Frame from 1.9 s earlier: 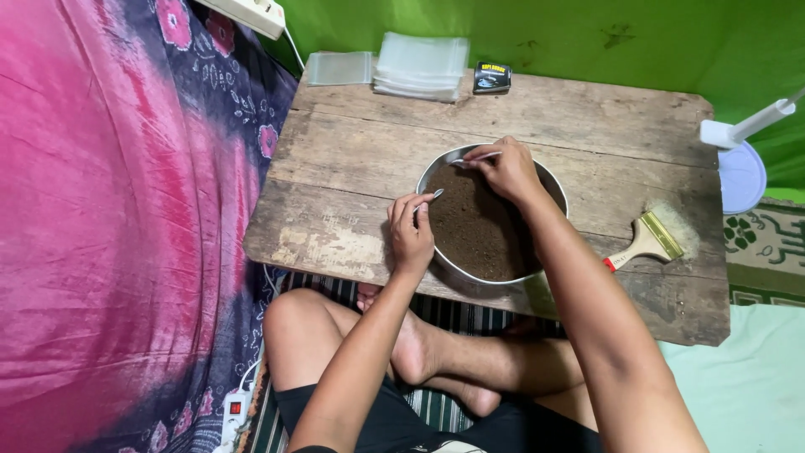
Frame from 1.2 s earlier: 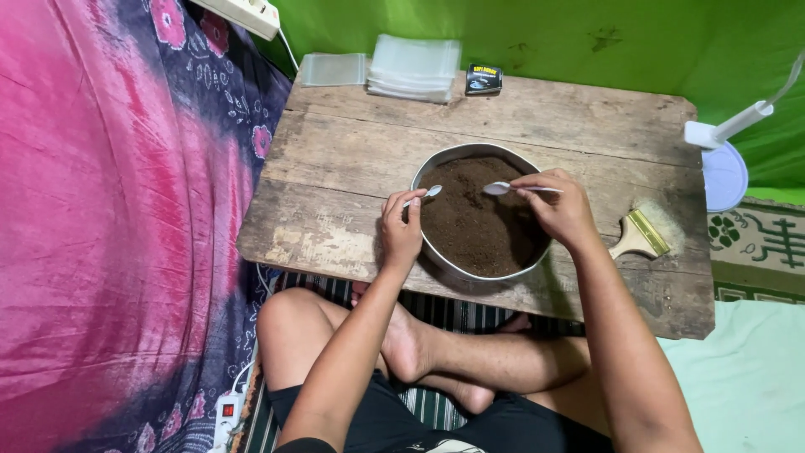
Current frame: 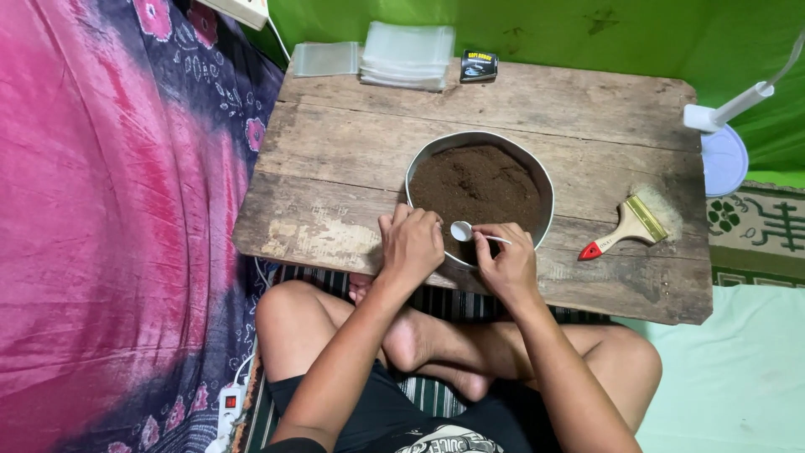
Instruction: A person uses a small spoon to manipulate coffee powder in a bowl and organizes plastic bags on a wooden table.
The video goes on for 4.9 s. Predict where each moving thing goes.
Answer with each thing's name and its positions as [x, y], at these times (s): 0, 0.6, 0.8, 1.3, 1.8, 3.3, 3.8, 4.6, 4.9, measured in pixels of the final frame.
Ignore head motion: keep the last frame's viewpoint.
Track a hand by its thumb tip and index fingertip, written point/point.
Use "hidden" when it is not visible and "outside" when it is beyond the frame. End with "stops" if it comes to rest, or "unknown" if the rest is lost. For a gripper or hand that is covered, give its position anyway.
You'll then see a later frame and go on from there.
large white plastic spoon: [481, 235] [512, 229] [517, 230] [514, 231] [505, 237] [517, 176] [502, 235] [463, 158] [456, 160]
small white plastic spoon: [438, 213] [455, 219] [460, 219] [459, 222] [463, 226] [420, 194] stops
left hand: [436, 227]/[438, 226] [450, 219]/[459, 218] [450, 219]/[462, 216] [451, 215]/[457, 217] [457, 215]/[456, 217] [409, 198]/[419, 192] stops
right hand: [477, 237]/[473, 232] [516, 233]/[508, 225] [520, 232]/[513, 224] [517, 233]/[511, 226] [505, 239]/[501, 234] [516, 178]/[509, 171] [501, 240]/[492, 229] [463, 158]/[462, 159] [457, 162]/[451, 160]

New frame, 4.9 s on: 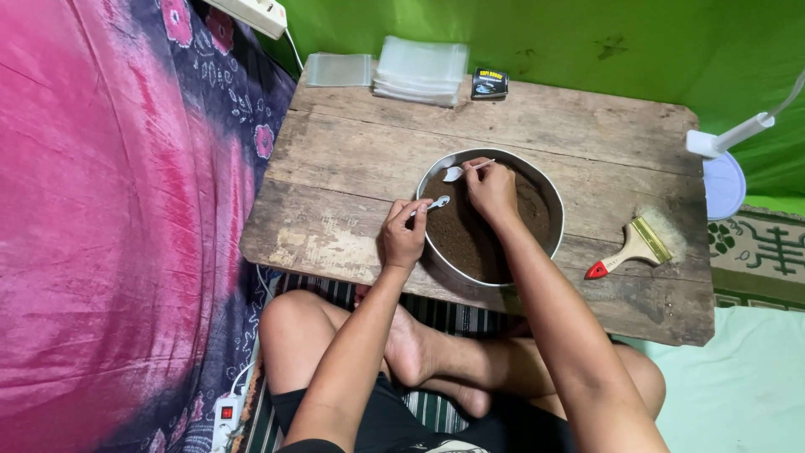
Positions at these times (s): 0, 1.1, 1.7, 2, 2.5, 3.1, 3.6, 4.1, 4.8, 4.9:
large white plastic spoon: [468, 169] [531, 220] [539, 230] [539, 231] [542, 231] [540, 231] stops
small white plastic spoon: [433, 205] [460, 216] [468, 221] [476, 218] [485, 214] [486, 225] [487, 229] stops
left hand: [423, 208]/[432, 203] [453, 222]/[454, 213] [464, 224]/[464, 221] [473, 217]/[475, 224] [481, 215]/[483, 219] [489, 225]/[485, 231] [488, 231]/[485, 237] [497, 228]/[489, 234] stops
right hand: [469, 171]/[463, 169] [539, 222]/[532, 212] [544, 230]/[536, 221] [545, 231]/[537, 222] [548, 231]/[539, 222] [546, 229]/[537, 224] [547, 232]/[535, 227] [545, 233]/[533, 227] stops

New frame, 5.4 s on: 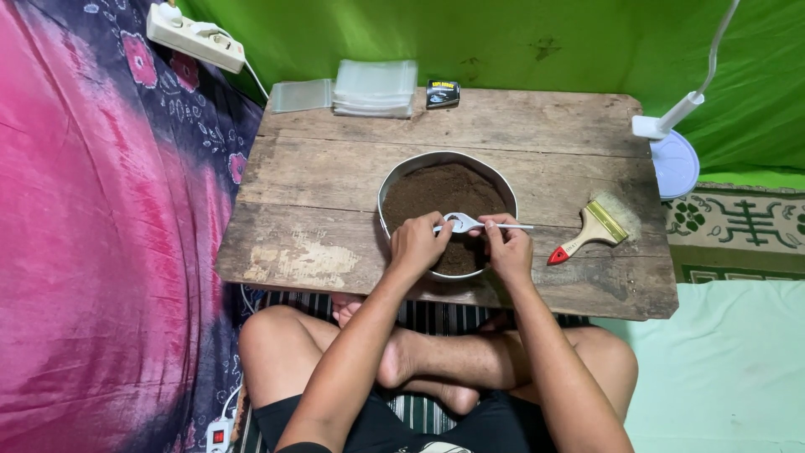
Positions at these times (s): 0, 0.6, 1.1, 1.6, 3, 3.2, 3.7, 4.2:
large white plastic spoon: [485, 225] [492, 224] [492, 223] [489, 225] [500, 229] [502, 229] [472, 223] [472, 223]
small white plastic spoon: [444, 225] [437, 216] [444, 221] [442, 222] [417, 210] [414, 222] [412, 236] [412, 236]
left hand: [447, 226]/[443, 233] [437, 217]/[433, 226] [446, 221]/[441, 229] [443, 219]/[437, 229] [411, 211]/[411, 210] [410, 222]/[409, 216] [366, 177]/[375, 178] [344, 161]/[336, 154]
right hand: [490, 223]/[479, 219] [497, 221]/[485, 217] [496, 219]/[485, 216] [494, 221]/[483, 218] [501, 229]/[491, 221] [502, 230]/[498, 225] [534, 201]/[523, 173] [433, 156]/[436, 150]

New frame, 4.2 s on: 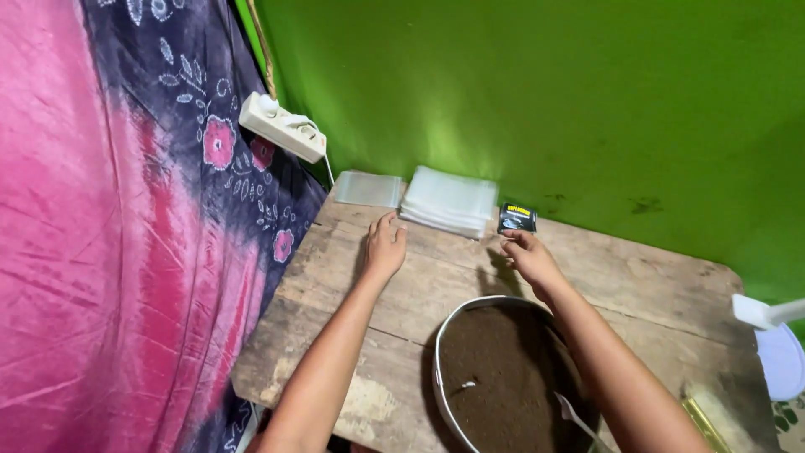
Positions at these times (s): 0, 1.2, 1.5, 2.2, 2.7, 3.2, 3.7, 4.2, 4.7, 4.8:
thick stack of large clear plastic bags: [448, 201] [449, 164] [419, 185] [300, 253] [312, 251] stops
thin stack of small clear plastic bags: [369, 190] [369, 190] [369, 190] [369, 190] [369, 190] [351, 141] [361, 157] [364, 138] [327, 190] [285, 205]
left hand: [404, 228]/[395, 214] [426, 174]/[405, 173] [405, 204]/[391, 204] [306, 284]/[285, 292] [274, 233]/[272, 254] [346, 164]/[336, 154] [350, 174]/[339, 146] [366, 140]/[356, 137] [324, 207]/[326, 198] [284, 223]/[285, 217]
right hand: [503, 244]/[504, 234] [482, 182]/[496, 188] [456, 195]/[470, 195] [334, 228]/[336, 215] [405, 179]/[412, 176] [393, 163]/[387, 133] [382, 173]/[390, 151] [380, 156]/[386, 150] [383, 204]/[385, 200] [400, 222]/[401, 208]

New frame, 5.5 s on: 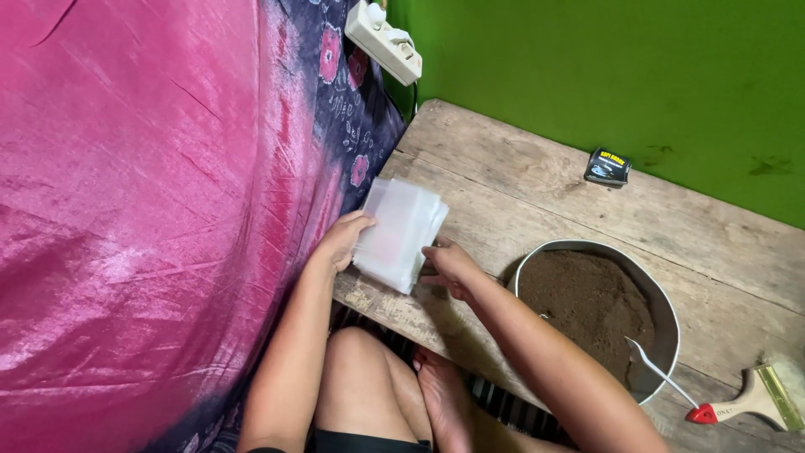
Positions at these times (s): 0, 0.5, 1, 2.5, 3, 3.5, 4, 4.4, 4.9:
thick stack of large clear plastic bags: [410, 245] [423, 247] [423, 248] [405, 242] [391, 237] stops
thin stack of small clear plastic bags: [392, 226] [365, 212] [381, 213] [433, 160] [423, 156] stops
black coffee label stack: [608, 167] [608, 167] [608, 167] [608, 167] [608, 167] [586, 150] [459, 168] [466, 171] [450, 160]
left hand: [374, 220]/[375, 213] [352, 214]/[354, 208] [362, 217]/[361, 201] [416, 163]/[412, 151] [394, 152]/[400, 144] [337, 232]/[343, 224] [400, 252]/[379, 213] [404, 281]/[394, 239] [459, 299]/[438, 315]
right hand: [420, 246]/[434, 237] [436, 274]/[458, 253] [440, 276]/[454, 254] [421, 280]/[441, 251] [629, 183]/[624, 169] [593, 164]/[600, 159] [462, 178]/[463, 177] [476, 191]/[483, 169] [757, 355]/[745, 337]

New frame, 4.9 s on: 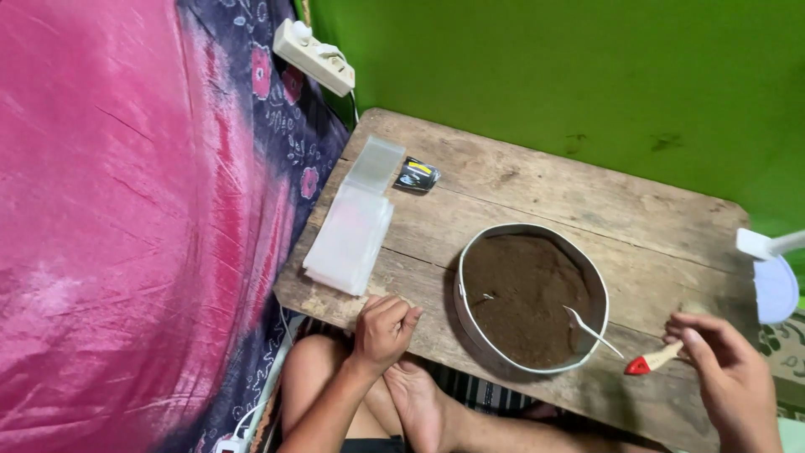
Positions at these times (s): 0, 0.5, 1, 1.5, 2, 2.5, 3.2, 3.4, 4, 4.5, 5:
large white plastic spoon: [591, 331] [591, 331] [622, 379] [574, 388] [592, 303] [594, 357] [602, 334] [610, 337] [563, 356] [600, 369] [612, 384]
small white plastic spoon: [487, 297] [487, 297] [493, 316] [511, 331] [502, 307] [502, 311] [503, 309] hidden hidden hidden hidden
left hand: [420, 307]/[401, 323] [495, 347]/[489, 320] [491, 317]/[488, 314] [505, 333]/[503, 331] [499, 308]/[495, 308] [500, 311]/[497, 309] [500, 313]/[500, 309] [497, 311]/[496, 307] stops
right hand: [689, 336]/[678, 321] [614, 405]/[640, 371] [618, 379]/[615, 370] [573, 390]/[565, 381] [594, 307]/[590, 299] [602, 366]/[591, 354] [612, 339]/[600, 334] [609, 339]/[609, 337] [561, 360]/[555, 349] [597, 364]/[595, 365] [612, 375]/[611, 379]

